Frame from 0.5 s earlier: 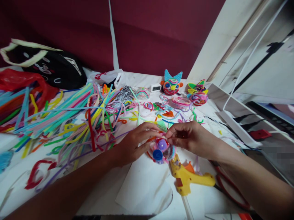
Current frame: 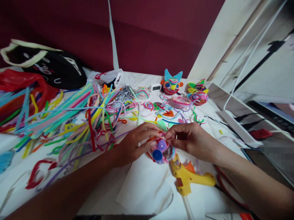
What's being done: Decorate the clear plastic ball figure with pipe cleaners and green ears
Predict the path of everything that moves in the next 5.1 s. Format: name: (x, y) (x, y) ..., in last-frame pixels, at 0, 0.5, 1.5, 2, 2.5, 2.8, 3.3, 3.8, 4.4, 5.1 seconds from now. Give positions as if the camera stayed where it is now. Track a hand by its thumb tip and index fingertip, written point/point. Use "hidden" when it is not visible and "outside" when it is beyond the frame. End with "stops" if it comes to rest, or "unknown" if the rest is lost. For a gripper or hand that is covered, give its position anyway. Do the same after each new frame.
left hand: (155, 143)/(163, 138) (156, 141)/(161, 140) (155, 141)/(160, 141) (156, 141)/(161, 141) (155, 142)/(162, 138) (155, 142)/(162, 139) (155, 141)/(162, 139) (156, 140)/(161, 137) (153, 134)/(160, 134) (151, 132)/(157, 131)
right hand: (169, 142)/(165, 142) (169, 142)/(165, 143) (168, 141)/(166, 144) (168, 141)/(166, 144) (169, 140)/(165, 144) (169, 138)/(167, 144) (211, 147)/(208, 149) (241, 176)/(233, 172) (248, 177)/(241, 173) (231, 179)/(223, 171)

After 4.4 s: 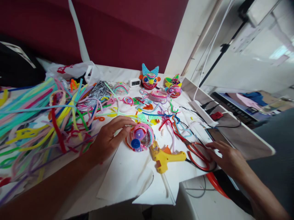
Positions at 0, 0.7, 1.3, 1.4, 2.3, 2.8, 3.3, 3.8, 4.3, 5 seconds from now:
red-handled scissors: (193, 150) (193, 151) (196, 149) (199, 146) (177, 133) (175, 135) (175, 135) (175, 136) (176, 133) (176, 133)
left hand: (130, 127)/(137, 126) (128, 126)/(134, 124) (128, 126)/(134, 123) (128, 126)/(134, 123) (125, 125)/(132, 123) (125, 125)/(132, 123) stops
right hand: (208, 149)/(204, 148) (197, 153)/(192, 149) (196, 154)/(199, 147) (199, 152)/(201, 145) (181, 138)/(177, 132) (181, 137)/(176, 133) (167, 123)/(162, 123) (165, 121)/(166, 125) (184, 118)/(177, 119) (194, 136)/(190, 139)

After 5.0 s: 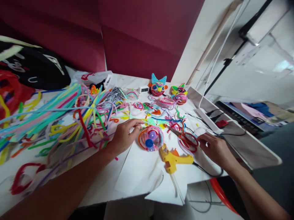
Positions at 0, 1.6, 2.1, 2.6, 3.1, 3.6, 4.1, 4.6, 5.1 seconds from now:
yellow hot glue gun: (174, 160) (178, 155) (198, 150) (195, 151) (191, 153) (188, 155) stops
left hand: (139, 125)/(144, 124) (147, 142)/(154, 126) (141, 140)/(152, 125) (147, 135)/(157, 126) (150, 127)/(160, 128) (151, 130)/(160, 130) stops
right hand: (201, 140)/(197, 143) (187, 155)/(178, 146) (198, 156)/(192, 146) unknown

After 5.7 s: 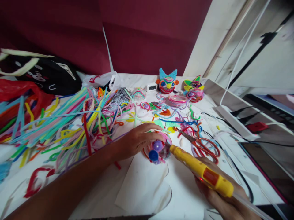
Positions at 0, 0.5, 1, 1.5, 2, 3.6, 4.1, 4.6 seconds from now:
yellow hot glue gun: (201, 172) (200, 173) (201, 172) (200, 172) (199, 172) (216, 147) (212, 139) (208, 131)
left hand: (153, 140)/(164, 141) (151, 139)/(163, 141) (152, 140)/(163, 142) (152, 141)/(163, 142) (152, 139)/(162, 141) (154, 138)/(160, 133) (152, 144)/(159, 132) (155, 170)/(160, 133)
right hand: (203, 182)/(191, 168) (201, 181)/(190, 169) (201, 182)/(190, 169) (199, 181)/(188, 167) (198, 181)/(186, 165) (216, 161)/(207, 151) unknown

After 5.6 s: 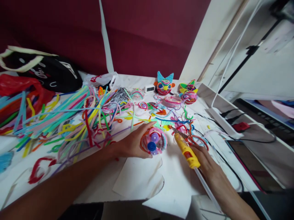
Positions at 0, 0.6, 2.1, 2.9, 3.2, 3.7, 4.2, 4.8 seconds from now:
clear plastic ball figure with pipe cleaners and blue and purple eyes: (154, 141) (153, 145) (150, 148) stops
yellow hot glue gun: (187, 152) (177, 152) (173, 156) stops
left hand: (151, 158)/(156, 123) (155, 163)/(153, 127) (150, 146)/(147, 139) (149, 149)/(152, 145) (146, 155)/(153, 146) (145, 155)/(153, 147) (144, 155)/(154, 152) (144, 155)/(153, 152)
right hand: (193, 162)/(187, 147) (187, 162)/(182, 147) (158, 150)/(158, 156) stops

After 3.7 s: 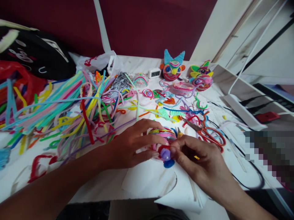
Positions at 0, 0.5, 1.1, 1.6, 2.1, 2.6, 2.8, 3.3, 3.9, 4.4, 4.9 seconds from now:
left hand: (156, 153)/(166, 145) (155, 154)/(168, 150) (156, 153)/(167, 150) (157, 154)/(166, 150) (157, 153)/(166, 150) (158, 154)/(165, 145) (158, 154)/(166, 146) (159, 154)/(166, 148) (158, 153)/(167, 149) (158, 152)/(168, 150) (159, 152)/(169, 151)

